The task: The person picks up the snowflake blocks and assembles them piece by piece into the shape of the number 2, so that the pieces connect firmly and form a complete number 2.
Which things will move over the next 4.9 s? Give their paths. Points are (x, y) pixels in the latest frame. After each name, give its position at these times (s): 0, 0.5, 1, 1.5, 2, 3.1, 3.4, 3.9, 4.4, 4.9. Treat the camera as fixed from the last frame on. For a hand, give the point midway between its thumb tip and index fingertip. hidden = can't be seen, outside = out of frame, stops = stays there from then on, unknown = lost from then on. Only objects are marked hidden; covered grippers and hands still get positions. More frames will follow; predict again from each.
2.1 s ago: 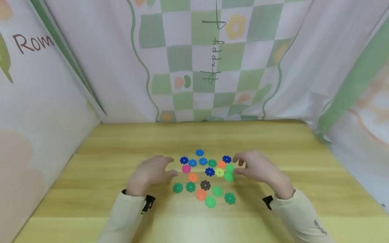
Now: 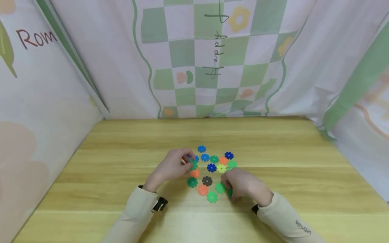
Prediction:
dark green snowflake block: (193, 165) (200, 165) (202, 166) (202, 166) (202, 166) (194, 164) (192, 164) (193, 163) (192, 163) hidden
dark green snowflake block: (231, 192) (217, 161) (210, 163) (209, 164) (208, 163) (204, 165) stops
light green snowflake block: (220, 188) (220, 188) (220, 188) (220, 188) (220, 188) (220, 188) (220, 188) (219, 187) (220, 183) (212, 164)
left hand: (202, 164) (208, 163) (211, 163) (210, 163) (211, 162) (212, 168) (210, 166) stops
right hand: (240, 194) (223, 164) (219, 166) (219, 166) (217, 166) (217, 170) (224, 185) (227, 189) (228, 179) (220, 164)

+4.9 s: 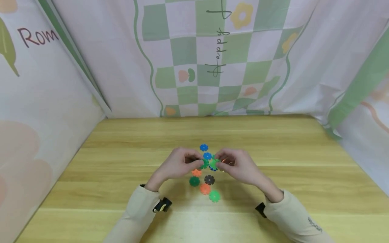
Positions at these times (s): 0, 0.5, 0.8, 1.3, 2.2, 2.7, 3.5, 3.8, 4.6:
dark green snowflake block: (204, 163) (204, 163) (205, 164) (204, 166) (203, 163) (201, 169) (196, 167) stops
light green snowflake block: (214, 163) (213, 161) (213, 162) (212, 163) (209, 159) (209, 163) (204, 162) stops
right hand: (223, 163) (222, 162) (222, 163) (223, 166) (221, 161) (217, 166) (235, 171) stops

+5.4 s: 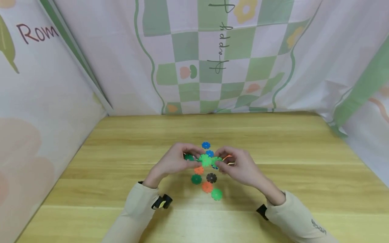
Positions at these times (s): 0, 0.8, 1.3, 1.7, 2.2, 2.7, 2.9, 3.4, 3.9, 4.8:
dark green snowflake block: (189, 157) (190, 156) (189, 156) (190, 156) (190, 156) (193, 158) (193, 158) (190, 174) (183, 174) (183, 174)
dark green snowflake block: (198, 159) (197, 157) (196, 157) (198, 157) (197, 157) (199, 158) (199, 158) hidden hidden (188, 167)
light green snowflake block: (206, 160) (205, 157) (205, 156) (206, 155) (206, 155) (207, 156) (207, 155) (203, 160) (195, 160) (193, 158)
light green snowflake block: (216, 161) (215, 161) (215, 160) (215, 159) (214, 159) (213, 160) (214, 160) (211, 164) (206, 164) (199, 159)
left hand: (212, 160) (213, 157) (213, 156) (215, 156) (216, 157) (218, 156) (219, 155) (217, 162) (213, 163) (209, 160)
right hand: (223, 161) (222, 164) (222, 163) (222, 162) (222, 164) (221, 162) (221, 162) (218, 166) (221, 179) (223, 191)

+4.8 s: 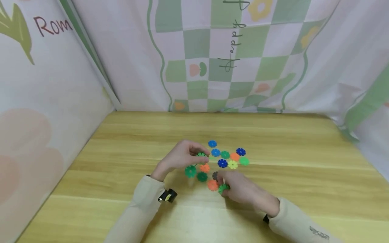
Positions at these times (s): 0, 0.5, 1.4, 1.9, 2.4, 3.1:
dark green snowflake block: (191, 171) (189, 170) (184, 168) (184, 168) (185, 166) (189, 172)
light green snowflake block: (223, 189) (219, 159) (216, 162) stops
right hand: (230, 190) (226, 160) (223, 160) stops

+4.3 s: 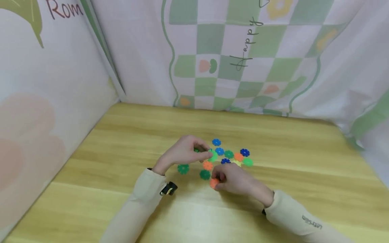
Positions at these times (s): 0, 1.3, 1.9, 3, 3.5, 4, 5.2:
dark green snowflake block: (183, 169) (187, 170) (191, 172) (199, 181) (199, 176) (192, 170) (187, 172)
dark green snowflake block: hidden (191, 163) (194, 164) (199, 171) (200, 168) hidden (188, 164)
light green snowflake block: (197, 151) (196, 157) (199, 158) (200, 163) (203, 162) hidden (190, 157)
light green snowflake block: (213, 156) (212, 150) (214, 152) (214, 153) (215, 150) (212, 149) (202, 144)
orange snowflake block: (215, 183) (219, 155) (220, 155) (222, 154) (224, 153) (221, 154) (211, 148)
left hand: (220, 155) (218, 151) (220, 151) (221, 152) (228, 153) (226, 151) (217, 145)
right hand: (223, 185) (227, 157) (228, 157) (229, 156) (231, 154) (229, 157) (219, 167)

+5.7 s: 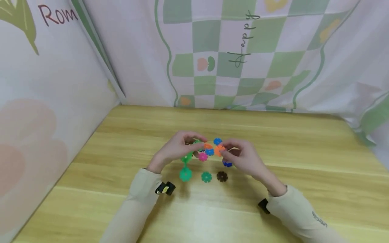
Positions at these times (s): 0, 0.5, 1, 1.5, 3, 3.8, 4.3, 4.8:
dark green snowflake block: (186, 175) (186, 175) (187, 177) (186, 177) (186, 179) (193, 179) (196, 177) (199, 178)
dark green snowflake block: (186, 166) (186, 166) (187, 168) (187, 169) (186, 170) (191, 171) (192, 170) (195, 171)
orange snowflake block: (219, 151) (220, 150) (218, 154) (217, 157) (215, 152) (212, 144) stops
brown snowflake block: (222, 176) (222, 176) (222, 176) (222, 176) (222, 179) (223, 159) (221, 153) (222, 150)
right hand: (227, 150) (228, 150) (226, 153) (226, 157) (229, 181) (230, 155) (231, 151) (231, 148)

